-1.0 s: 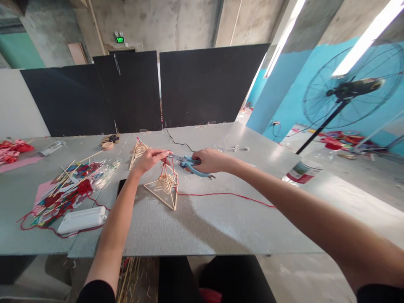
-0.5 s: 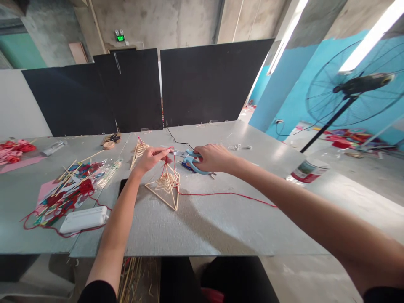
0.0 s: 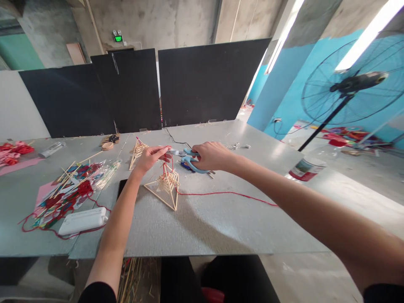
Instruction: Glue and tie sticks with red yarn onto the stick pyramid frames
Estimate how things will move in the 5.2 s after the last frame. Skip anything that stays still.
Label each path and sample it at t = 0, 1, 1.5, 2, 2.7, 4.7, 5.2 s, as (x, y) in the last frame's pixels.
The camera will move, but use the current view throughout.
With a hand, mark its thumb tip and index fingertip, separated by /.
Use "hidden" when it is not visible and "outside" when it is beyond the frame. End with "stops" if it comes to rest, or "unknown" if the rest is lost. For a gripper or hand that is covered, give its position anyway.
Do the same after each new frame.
blue-handled scissors: (192, 160) (189, 155) (188, 152) (185, 155) (187, 156) (243, 185) (243, 185)
wooden stick pyramid frame: (166, 185) (166, 185) (166, 185) (166, 185) (166, 186) (176, 190) (176, 190)
long red yarn: (229, 193) (229, 193) (229, 193) (229, 193) (229, 193) (250, 196) (260, 202)
left hand: (168, 150)/(172, 150) (169, 152)/(172, 156) (173, 154)/(176, 158) (173, 155)/(176, 158) (175, 157)/(176, 161) (200, 143)/(200, 144) (184, 169)/(185, 161)
right hand: (190, 161)/(198, 160) (192, 159)/(197, 154) (195, 158)/(197, 155) (191, 159)/(194, 156) (193, 158)/(196, 155) (215, 148)/(209, 156) unknown

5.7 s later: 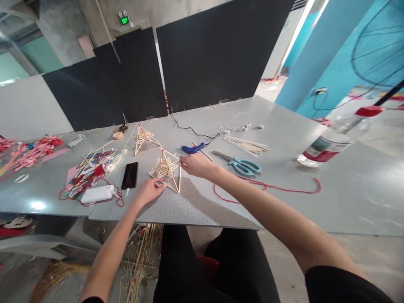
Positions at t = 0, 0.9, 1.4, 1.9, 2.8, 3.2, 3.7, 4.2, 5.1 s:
left hand: (166, 185)/(164, 183) (175, 182)/(174, 189) (164, 180)/(166, 183) (157, 146)/(159, 143) (161, 152)/(166, 154) (161, 154)/(167, 155) (157, 152)/(165, 149) unknown
right hand: (185, 166)/(186, 165) (175, 177)/(172, 175) (178, 169)/(176, 169) (164, 151)/(165, 155) (161, 149)/(163, 152) (160, 150)/(162, 153) (162, 149)/(164, 151) (161, 150)/(163, 152) (158, 149)/(160, 150)

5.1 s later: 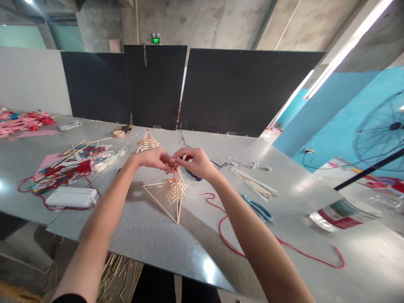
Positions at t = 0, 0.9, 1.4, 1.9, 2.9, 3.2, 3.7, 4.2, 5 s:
left hand: (172, 173)/(175, 171) (174, 170)/(175, 173) (176, 171)/(174, 174) (176, 169)/(167, 173) (171, 167)/(167, 170) (177, 165)/(176, 168) (168, 163)/(170, 161) (171, 167)/(169, 174) (175, 165)/(176, 166)
right hand: (171, 160)/(171, 162) (180, 156)/(181, 154) (176, 154)/(179, 152) (176, 154)/(172, 161) (182, 154)/(179, 161) (178, 168)/(177, 169) (179, 161)/(177, 166) (177, 162)/(179, 169) (178, 162)/(176, 163)

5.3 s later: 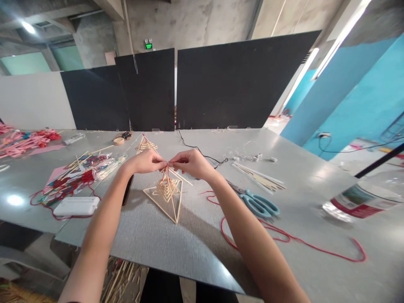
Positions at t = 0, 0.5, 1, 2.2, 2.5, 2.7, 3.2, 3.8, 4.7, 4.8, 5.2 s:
wooden stick pyramid frame: (167, 193) (169, 192) (169, 191) (169, 190) (169, 190) (169, 190) (169, 190) (171, 189) (175, 191) (176, 191) (172, 192)
left hand: (166, 166)/(162, 172) (164, 168)/(152, 172) (167, 166)/(152, 173) unknown
right hand: (169, 165)/(169, 167) (170, 168)/(170, 169) (167, 165)/(168, 166) (165, 162)/(165, 164) (165, 159)/(166, 162) (165, 159)/(166, 162) (167, 159)/(168, 162) (168, 158)/(169, 162) (173, 161)/(173, 163) (173, 162)/(173, 164) (177, 170)/(181, 171)

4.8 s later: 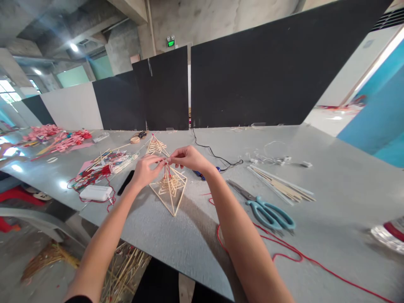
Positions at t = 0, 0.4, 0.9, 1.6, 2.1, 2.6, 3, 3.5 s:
wooden stick pyramid frame: (170, 188) (166, 188) (168, 189) (167, 186) (163, 182) stops
thin wooden stick: hidden hidden (185, 156) (184, 156) (179, 159) (184, 160) (189, 161) (190, 166)
left hand: (165, 162)/(166, 160) (161, 165)/(163, 164) (160, 166)/(163, 168) (159, 165)/(162, 164) (161, 165)/(163, 164) (160, 163)/(163, 163) (160, 163)/(162, 161) (160, 162)/(162, 159)
right hand: (168, 161)/(170, 163) (170, 168)/(175, 169) (186, 161)/(189, 163) (187, 152)/(189, 154) (161, 159)/(162, 159) (165, 157)/(166, 159) (163, 158)/(165, 158) (162, 161)/(164, 160)

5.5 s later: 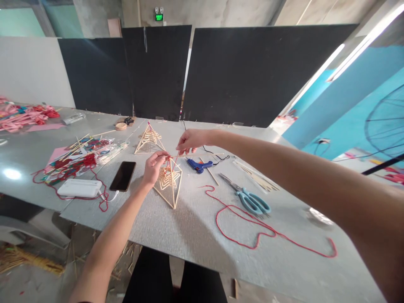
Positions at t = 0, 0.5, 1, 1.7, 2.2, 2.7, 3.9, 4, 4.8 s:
thin wooden stick: (194, 154) (196, 154) hidden hidden hidden (193, 166) hidden hidden (195, 160)
left hand: (165, 157)/(168, 155) (166, 158)/(169, 156) (166, 158)/(169, 156) (168, 158)/(171, 156) (172, 161)/(171, 156) stops
right hand: (175, 154)/(180, 154) (200, 165)/(205, 169) (182, 154)/(181, 154) (171, 152)/(175, 155) (173, 155)/(177, 158) (174, 154)/(178, 157) (169, 154)/(169, 153) (168, 153)/(168, 153) (174, 160)/(177, 162)

